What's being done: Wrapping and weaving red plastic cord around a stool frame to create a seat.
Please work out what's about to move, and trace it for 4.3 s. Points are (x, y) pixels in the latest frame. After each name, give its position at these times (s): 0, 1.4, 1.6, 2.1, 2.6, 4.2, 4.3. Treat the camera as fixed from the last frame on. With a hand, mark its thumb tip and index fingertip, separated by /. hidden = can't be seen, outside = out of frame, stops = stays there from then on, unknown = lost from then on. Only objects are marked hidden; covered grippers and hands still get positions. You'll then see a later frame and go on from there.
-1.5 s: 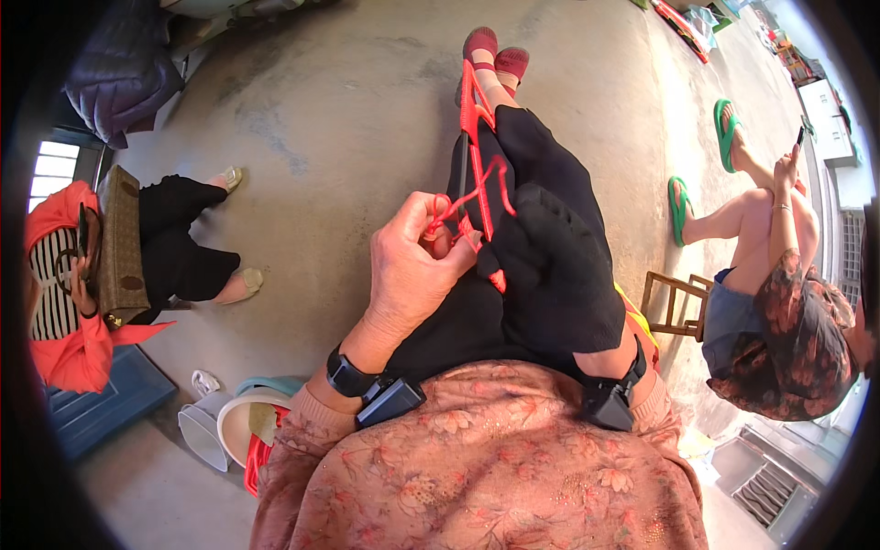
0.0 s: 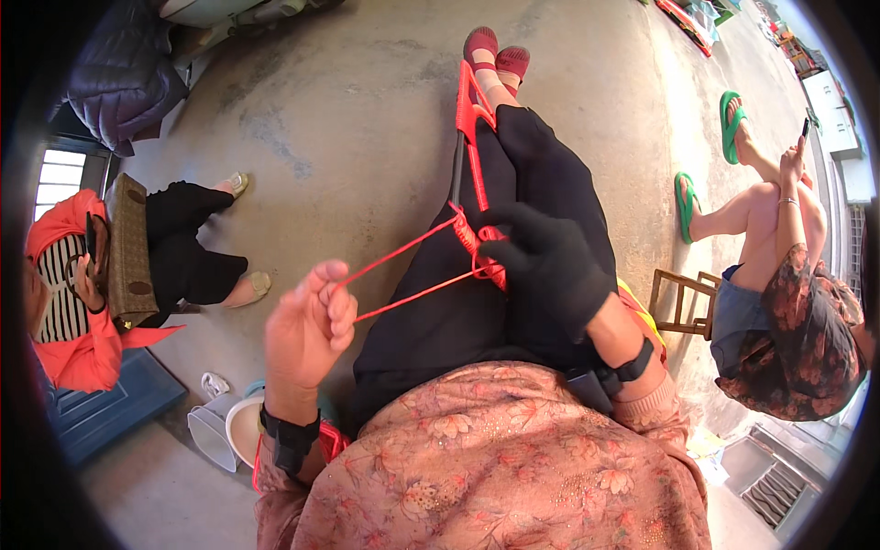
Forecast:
red plastic cord: (406, 254) (463, 266) (447, 267) (469, 184) (332, 245) (521, 329) (533, 352)
left hand: (293, 281)/(335, 272) (450, 259)/(460, 250) (402, 255)/(423, 241) (460, 237)/(462, 217) (210, 228)/(233, 240) (411, 264)/(478, 246) (394, 256)/(464, 239)
right hand: (493, 245)/(501, 231) (476, 289)/(483, 263) (498, 277)/(503, 250) (490, 222)/(490, 206) (448, 213)/(451, 175) (600, 248)/(583, 239) (598, 249)/(580, 240)

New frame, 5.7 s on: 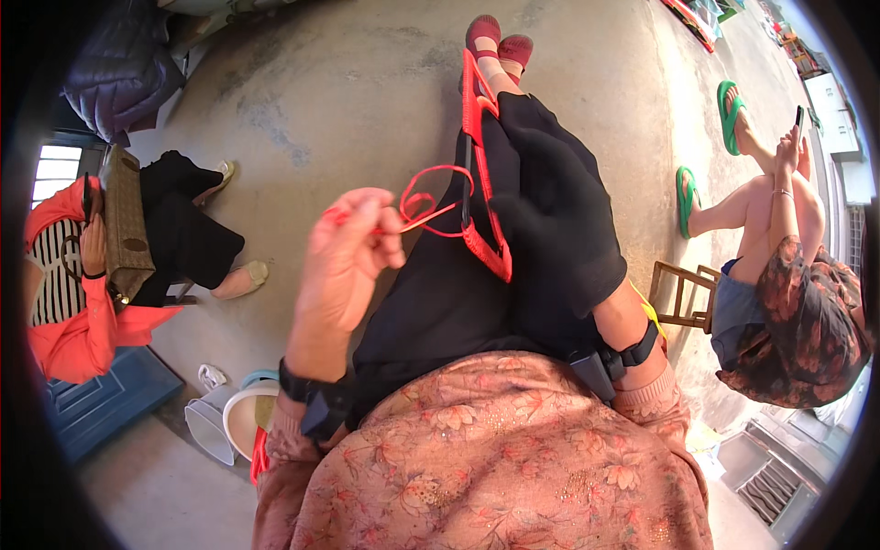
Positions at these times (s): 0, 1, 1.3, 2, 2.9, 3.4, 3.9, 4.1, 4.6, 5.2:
red plastic cord: (419, 209) (448, 178) (472, 158) (535, 288) (529, 219) (446, 194) (290, 170) (452, 153) (452, 212) (496, 180)
left hand: (364, 197)/(387, 198) (412, 218)/(415, 192) (448, 223)/(458, 182) (365, 192)/(439, 191) (386, 236)/(412, 222) (425, 199)/(435, 191) (196, 203)/(227, 191) (449, 229)/(437, 205) (430, 221)/(434, 195) (426, 209)/(398, 160)
right hand: (511, 174)/(517, 150) (534, 173)/(532, 165) (490, 220)/(487, 199) (566, 242)/(561, 195) (637, 169)/(627, 159) (498, 194)/(501, 185) (461, 198)/(452, 195) (527, 196)/(510, 207) (545, 180)/(543, 159) (537, 203)/(530, 199)

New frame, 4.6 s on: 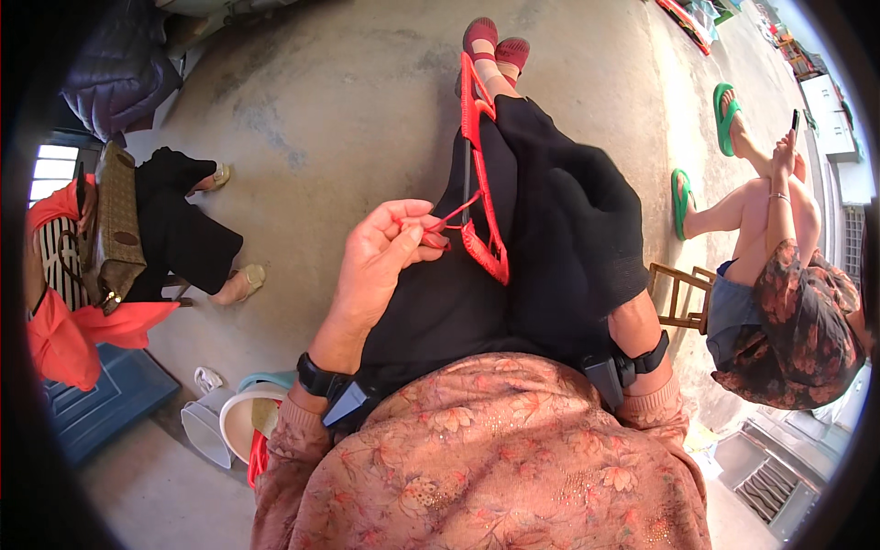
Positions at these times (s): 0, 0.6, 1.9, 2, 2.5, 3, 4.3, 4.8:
red plastic cord: (451, 216) (496, 185) (471, 207) (489, 217) (458, 184) (341, 236) (477, 193) (462, 201)
left hand: (430, 225)/(433, 198) (425, 213)/(397, 164) (388, 224)/(418, 210) (427, 201)/(445, 179) (452, 219)/(458, 202) (260, 207)/(283, 214) (467, 237)/(452, 221) (450, 220)/(458, 217)
right hand: (545, 185)/(543, 164) (537, 207)/(529, 204) (532, 210)/(516, 188) (505, 209)/(494, 184) (487, 207)/(486, 180) (436, 224)/(428, 189) (524, 263)/(514, 237) (481, 220)/(478, 201)

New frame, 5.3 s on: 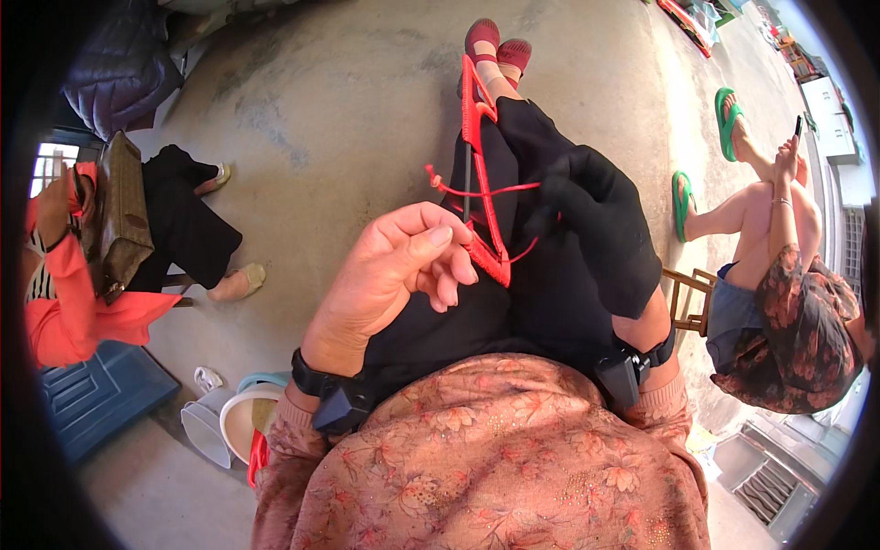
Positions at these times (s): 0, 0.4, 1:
red plastic cord: (488, 191) (510, 157) (474, 151)
left hand: (436, 226)/(454, 236) (411, 203)/(414, 190) (459, 168)/(462, 157)
right hand: (554, 185)/(549, 183) (554, 172)/(557, 146) (484, 228)/(481, 212)

